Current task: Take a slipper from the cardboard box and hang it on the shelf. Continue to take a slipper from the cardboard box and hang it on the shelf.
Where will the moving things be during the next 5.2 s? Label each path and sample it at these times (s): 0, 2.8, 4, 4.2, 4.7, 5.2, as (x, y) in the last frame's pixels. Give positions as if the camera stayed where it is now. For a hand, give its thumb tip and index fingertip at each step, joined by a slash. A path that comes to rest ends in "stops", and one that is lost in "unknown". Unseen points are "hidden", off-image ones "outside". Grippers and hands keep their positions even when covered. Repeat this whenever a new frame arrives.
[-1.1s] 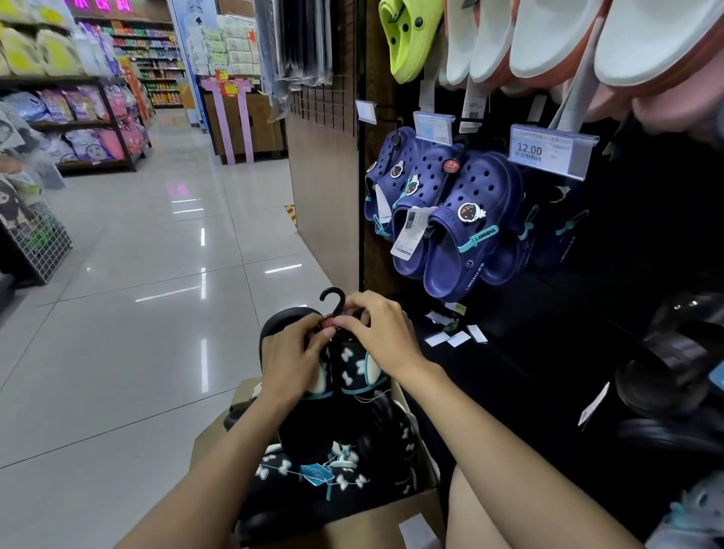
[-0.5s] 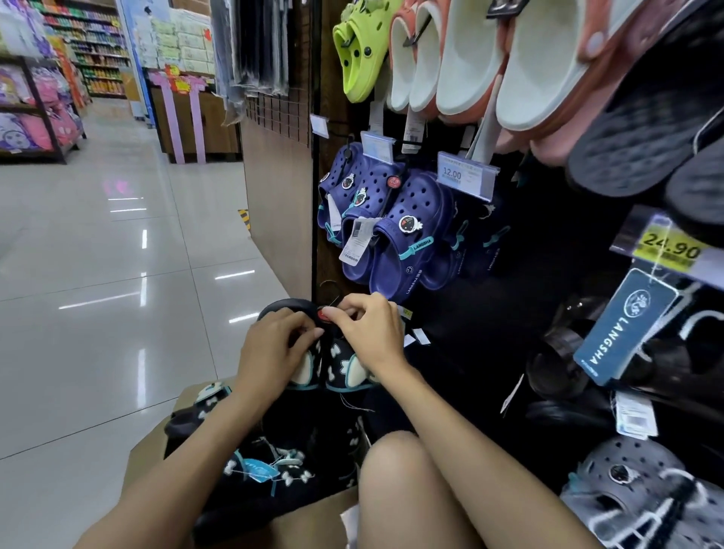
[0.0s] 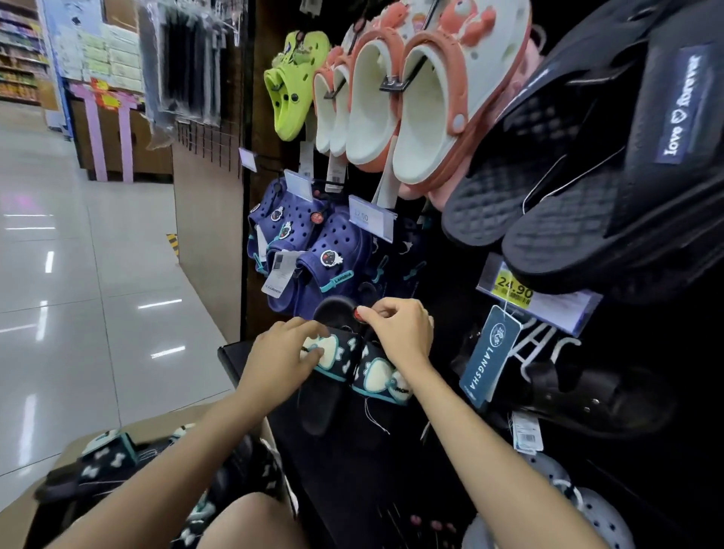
pair of black slippers with white bows: (353, 367) (407, 301) (420, 304) stops
pair of black slippers with white bows: (181, 515) (181, 515) (181, 515) (181, 515) (132, 544) (142, 543)
left hand: (322, 347)/(328, 333) (395, 303)/(392, 288) (176, 420)/(184, 408) (144, 475)/(154, 453) (132, 524)/(129, 500) (140, 510)/(118, 513)
right hand: (357, 306)/(369, 322) (431, 257)/(445, 251) (232, 392)/(228, 390) (200, 451)/(198, 444) (163, 521)/(182, 508) (160, 523)/(197, 511)

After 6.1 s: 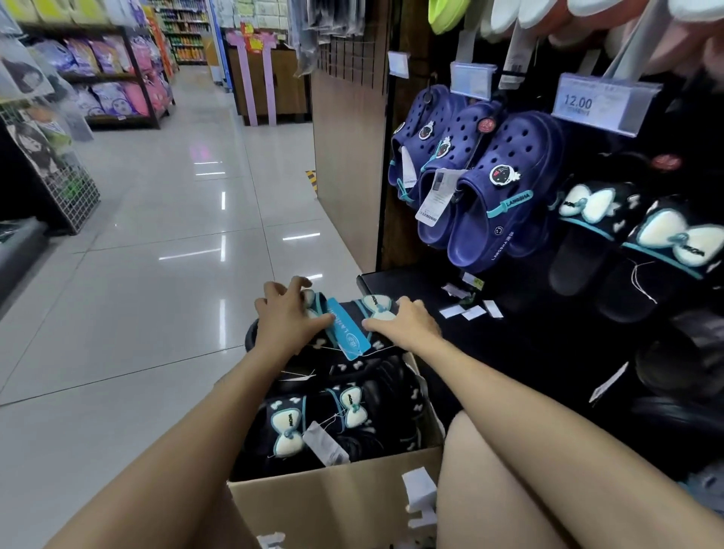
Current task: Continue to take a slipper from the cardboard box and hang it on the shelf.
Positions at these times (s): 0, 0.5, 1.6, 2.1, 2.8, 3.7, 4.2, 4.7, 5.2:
pair of black slippers with white bows: (334, 325) (351, 334) (342, 292) (342, 291) (351, 301) (360, 301) (356, 292) (351, 292) (330, 299)
left hand: (335, 316)/(311, 286) (350, 341)/(313, 343) (346, 281)/(333, 246) (335, 278)/(331, 247) (353, 294)/(348, 262) (335, 284)/(320, 257) (305, 276)/(282, 273) (311, 292)/(314, 319) (303, 303)/(302, 328)
right hand: (362, 322)/(398, 302) (371, 329)/(391, 288) (374, 300)/(405, 284) (375, 294)/(398, 287) (382, 280)/(401, 297) (419, 284)/(453, 293) (415, 279)/(436, 303) (387, 276)/(401, 303) (369, 279)/(372, 298)

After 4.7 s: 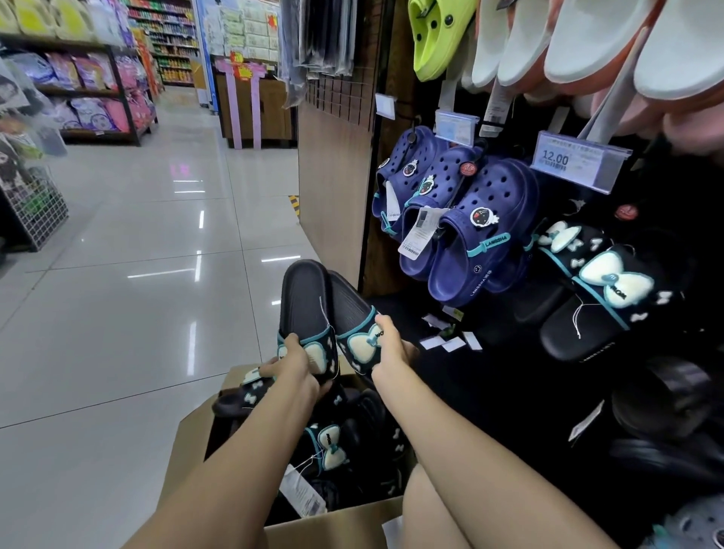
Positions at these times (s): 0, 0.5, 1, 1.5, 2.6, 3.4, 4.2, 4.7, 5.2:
pair of black slippers with white bows: (334, 328) (312, 335) (271, 365) (272, 373) (285, 366) (399, 352) (469, 394) (467, 400) (448, 385)
left hand: (292, 326)/(294, 354) (283, 337)/(281, 362) (247, 355)/(216, 391) (252, 385)/(260, 402) (271, 347)/(271, 351) (385, 332)/(387, 329) (471, 378)/(474, 369) (467, 383)/(473, 373) (448, 370)/(450, 360)
right hand: (371, 312)/(384, 338) (353, 314)/(355, 333) (303, 365)/(299, 384) (315, 364)/(322, 391) (323, 375)/(331, 403) (507, 433)/(511, 457) outside outside outside

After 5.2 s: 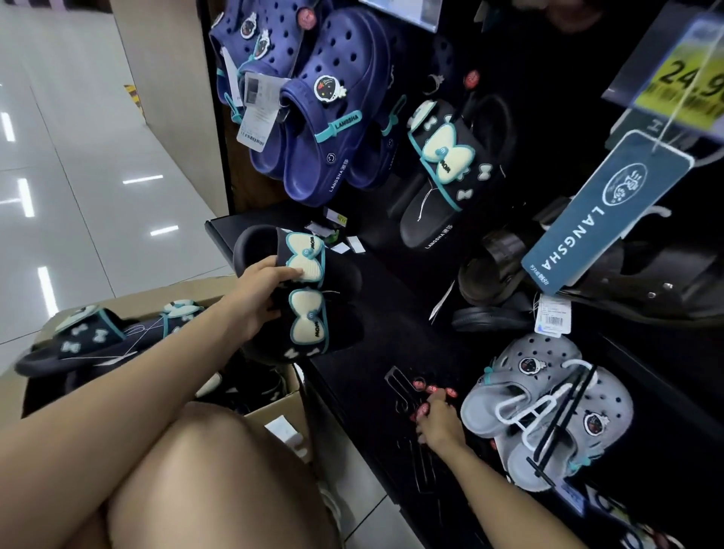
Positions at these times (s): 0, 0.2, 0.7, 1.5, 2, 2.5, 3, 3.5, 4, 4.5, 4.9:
pair of black slippers with white bows: (303, 290) (279, 275) (195, 266) (6, 307) (48, 304) (95, 324) (106, 327) (107, 336) (112, 318) (142, 303) (137, 306)
black plastic hanger with red label: (419, 412) (412, 395) (328, 312) (76, 285) (82, 304) (89, 289) (105, 284) (99, 283) (69, 266) (85, 267) (52, 254)
left hand: (302, 274)/(304, 263) (279, 258)/(281, 244) (189, 250)/(194, 236) outside (39, 262)/(34, 252) (100, 284)/(103, 254) (133, 297)/(141, 279) (146, 282)/(130, 263) (128, 261)/(99, 243) (135, 265)/(120, 236) (114, 245)/(81, 245)
right hand: (426, 411)/(428, 407) (426, 395)/(419, 390) (340, 303)/(343, 308) (119, 268)/(131, 275) (99, 286)/(115, 292) (116, 268)/(129, 281) (122, 265)/(137, 276) (146, 254)/(141, 268) (157, 263)/(164, 272) (191, 252)/(197, 262) (184, 256)/(192, 267)

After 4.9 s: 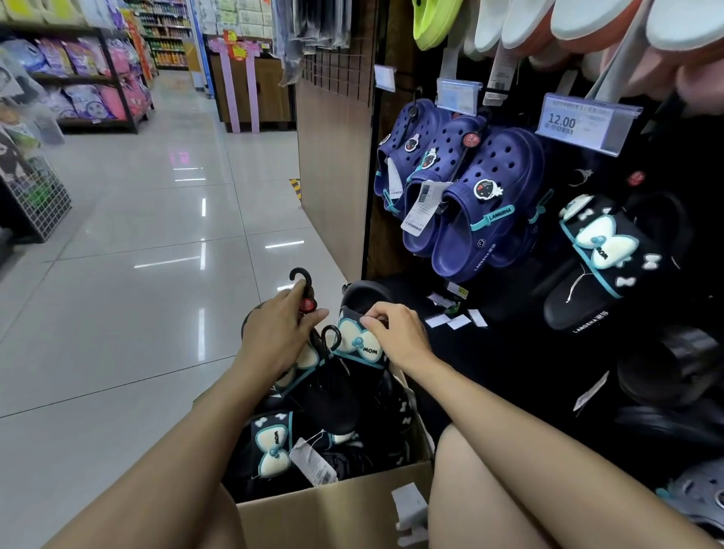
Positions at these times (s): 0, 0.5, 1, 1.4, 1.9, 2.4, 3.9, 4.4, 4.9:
pair of black slippers with white bows: (328, 353) (315, 381) (324, 370) (327, 371) (320, 367) (319, 371) (339, 383) (349, 370) (347, 372)
black plastic hanger with red label: (309, 310) (302, 313) (309, 338) (319, 341) (309, 327) (317, 328) (336, 327) (357, 312) (361, 311)
left hand: (326, 305)/(307, 303) (334, 311)/(294, 321) (335, 351)/(313, 342) (330, 339)/(310, 346) (319, 316)/(300, 332) (327, 319)/(313, 329) (338, 315)/(328, 319) (331, 358)/(319, 328) (323, 329)/(316, 341)
right hand: (361, 317)/(365, 327) (337, 334)/(340, 342) (357, 324)/(357, 332) (365, 310)/(370, 322) (344, 318)/(346, 325) (344, 320)/(348, 330) (326, 346)/(337, 343) (344, 326)/(356, 330) (349, 328)/(361, 330)

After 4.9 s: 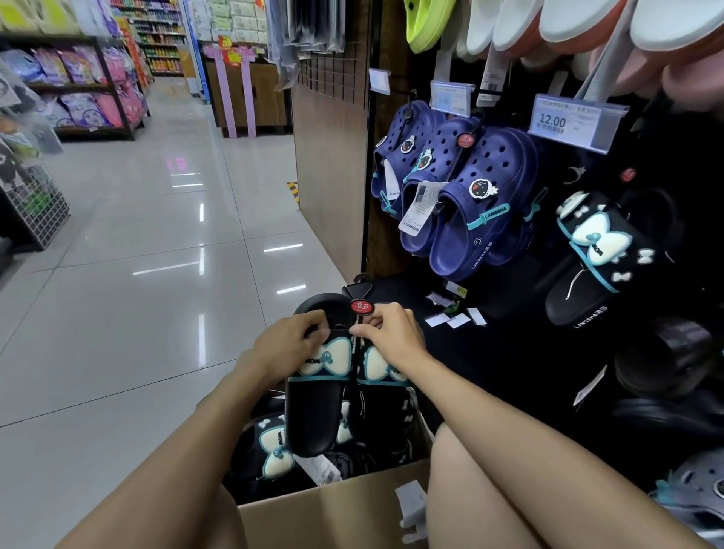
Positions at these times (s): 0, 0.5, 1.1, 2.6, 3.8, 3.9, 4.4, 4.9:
pair of black slippers with white bows: (348, 371) (357, 353) (472, 311) (585, 267) (584, 253) (585, 251) (570, 254) (583, 249)
black plastic hanger with red label: (361, 311) (373, 299) (510, 248) (629, 185) (620, 178) (619, 179) (609, 179) (609, 179)
left hand: (324, 330)/(317, 341) (322, 317)/(324, 318) (415, 295)/(426, 292) (544, 269)/(546, 243) (547, 275)/(550, 238) (546, 279)/(551, 239) (486, 278)/(489, 270) (313, 343)/(320, 339)
right hand: (349, 327)/(361, 330) (357, 314)/(368, 319) (483, 261)/(494, 266) (603, 204)/(611, 210) (601, 197)/(610, 200) (600, 203)/(610, 204) (557, 243)/(557, 227) (383, 328)/(382, 329)

